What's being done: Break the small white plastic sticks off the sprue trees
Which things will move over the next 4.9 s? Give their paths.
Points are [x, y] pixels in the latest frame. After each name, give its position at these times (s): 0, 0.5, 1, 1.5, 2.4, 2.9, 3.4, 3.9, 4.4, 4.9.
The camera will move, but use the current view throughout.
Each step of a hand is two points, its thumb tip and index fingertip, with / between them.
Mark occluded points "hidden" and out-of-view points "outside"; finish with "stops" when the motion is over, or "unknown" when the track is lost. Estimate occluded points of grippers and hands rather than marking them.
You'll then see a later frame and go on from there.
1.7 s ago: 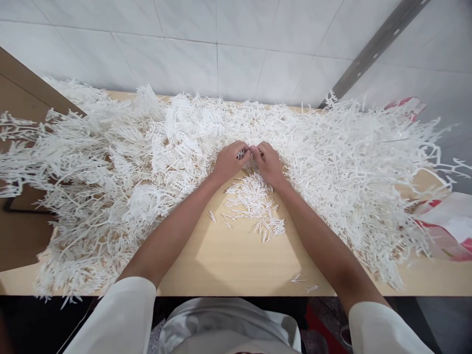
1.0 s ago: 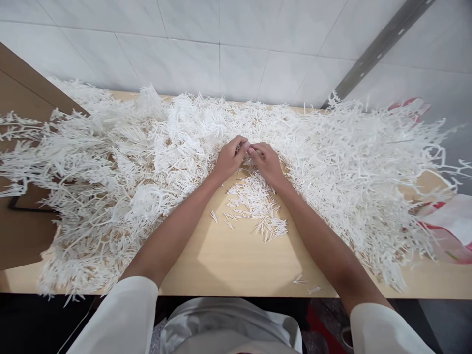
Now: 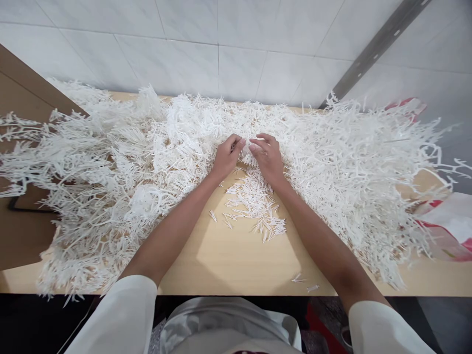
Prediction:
small white plastic sprue branch: [237, 147] [236, 147] [233, 142] [231, 139] [243, 146] [244, 149] [244, 148] [240, 146] [242, 146] [235, 144]
left hand: [247, 139]/[243, 147] [245, 138]/[239, 148] [238, 133]/[237, 141] [234, 134]/[237, 128] [256, 151]/[252, 150] [253, 152]/[250, 153] [250, 151]/[250, 154] [249, 149]/[248, 150] [248, 151]/[248, 154] [245, 145]/[245, 150]
right hand: [251, 148]/[248, 143] [248, 152]/[251, 162] [249, 149]/[246, 150] [264, 141]/[259, 143] [263, 142]/[260, 140] [257, 144]/[255, 149] [256, 146]/[251, 150] [262, 141]/[258, 141] [253, 146]/[254, 155] [256, 145]/[256, 156]

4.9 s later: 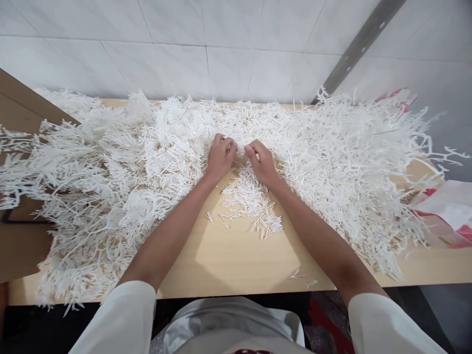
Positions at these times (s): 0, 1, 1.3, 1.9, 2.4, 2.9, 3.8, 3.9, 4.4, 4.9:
small white plastic sprue branch: [228, 145] [231, 143] [234, 145] [234, 147] [228, 144] [232, 145] [230, 151] [230, 150] [233, 152] [239, 150]
left hand: [238, 145]/[238, 150] [241, 145]/[241, 147] [241, 145]/[241, 145] [242, 147]/[242, 148] [238, 141]/[238, 143] [242, 143]/[240, 145] [236, 148]/[239, 152] [235, 149]/[239, 153] [235, 149]/[238, 153] [248, 152]/[246, 150]
right hand: [248, 144]/[249, 155] [254, 139]/[254, 137] [242, 148]/[242, 149] [246, 145]/[246, 151] [253, 141]/[255, 141] [243, 146]/[246, 148] [242, 155]/[241, 157] [244, 157]/[240, 162] [243, 157]/[241, 162] [248, 144]/[252, 140]

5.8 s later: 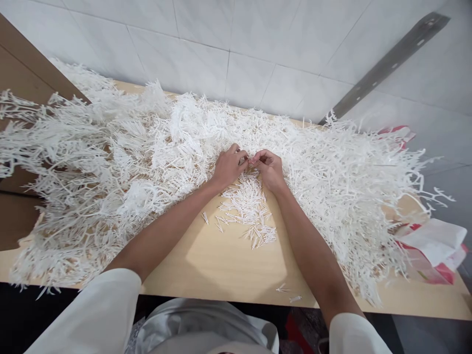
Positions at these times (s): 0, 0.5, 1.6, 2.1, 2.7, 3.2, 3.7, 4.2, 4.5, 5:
small white plastic sprue branch: [244, 158] [242, 154] [242, 156] [235, 152] [238, 151] [242, 152] [242, 151] [240, 152] [241, 154] [243, 157]
left hand: [247, 160]/[246, 161] [250, 157]/[251, 156] [249, 156]/[247, 159] [242, 150]/[244, 151] [242, 150]/[246, 148] [251, 154]/[247, 156] [244, 154]/[245, 160] [246, 155]/[247, 156] [246, 156]/[244, 158] [249, 159]/[247, 163]
right hand: [250, 160]/[254, 160] [258, 152]/[259, 150] [251, 155]/[249, 162] [263, 149]/[261, 149] [252, 153]/[251, 150] [255, 153]/[255, 150] [260, 152]/[257, 153] [253, 151]/[251, 149] [251, 154]/[250, 155] [263, 155]/[259, 158]

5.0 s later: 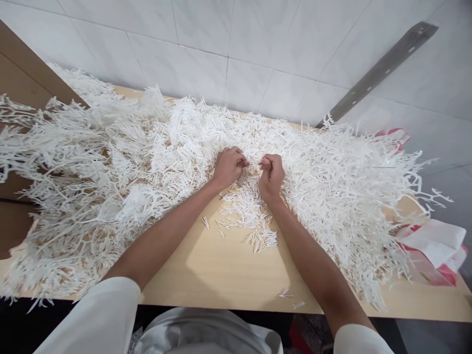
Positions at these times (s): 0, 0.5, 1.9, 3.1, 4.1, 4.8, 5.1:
small white plastic sprue branch: [243, 160] [242, 158] [231, 147] [246, 163] stops
left hand: [248, 162]/[247, 166] [247, 159]/[248, 161] [236, 145]/[240, 142] [244, 162]/[247, 164] stops
right hand: [263, 158]/[259, 161] [250, 155]/[249, 161] [258, 154]/[256, 151] [253, 166]/[255, 165] [252, 154]/[249, 163] [253, 158]/[253, 165] [252, 160]/[252, 166]

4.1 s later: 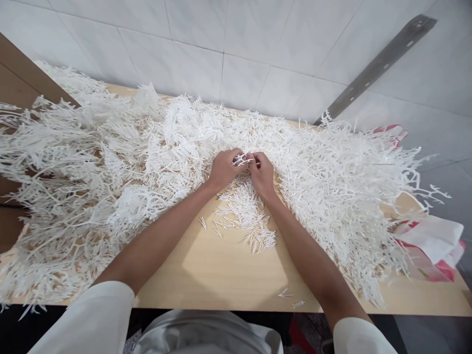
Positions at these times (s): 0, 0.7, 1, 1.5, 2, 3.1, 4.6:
small white plastic sprue branch: [241, 159] [242, 161] [243, 161] [227, 150] [241, 156] [231, 153] [233, 152]
left hand: [246, 160]/[241, 162] [243, 160]/[244, 161] [244, 159]/[244, 160] [232, 151]/[233, 153] [244, 155]/[243, 157] [236, 149]/[231, 153] [237, 146]/[233, 152]
right hand: [249, 153]/[246, 161] [250, 156]/[250, 164] [249, 159]/[250, 165] [237, 176]/[240, 181] [246, 154]/[241, 154] [245, 162]/[250, 172] [241, 163]/[244, 172]

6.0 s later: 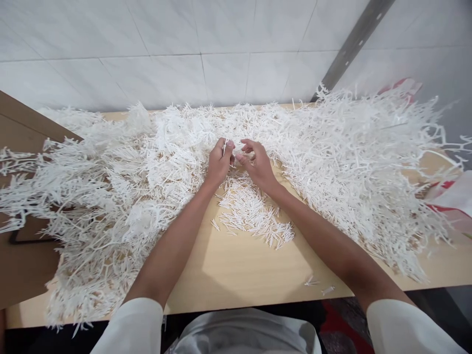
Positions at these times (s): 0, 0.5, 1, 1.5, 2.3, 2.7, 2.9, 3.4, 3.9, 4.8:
small white plastic sprue branch: [228, 148] [221, 146] [231, 150] [228, 149] [220, 152] [243, 142] [252, 153] [290, 133] [345, 114] hidden
bushy white plastic sprue tree: [174, 132] [174, 132] [174, 132] [174, 132] [174, 132] [174, 132] [174, 132] [186, 125] [235, 124] [235, 129]
left hand: [233, 139]/[232, 150] [231, 139]/[229, 149] [221, 137]/[235, 138] [220, 137]/[233, 142] [207, 138]/[228, 148] [248, 130]/[247, 140] [243, 131]/[249, 139] [221, 147]/[211, 139] [189, 134]/[180, 115] [216, 144]/[220, 142]
right hand: [237, 156]/[238, 150] [228, 178]/[233, 184] [248, 146]/[249, 134] [242, 150]/[250, 164] [249, 147]/[248, 146] [243, 152]/[245, 144] [254, 142]/[256, 148] [305, 119]/[297, 121] [355, 93]/[357, 100] [256, 142]/[261, 147]

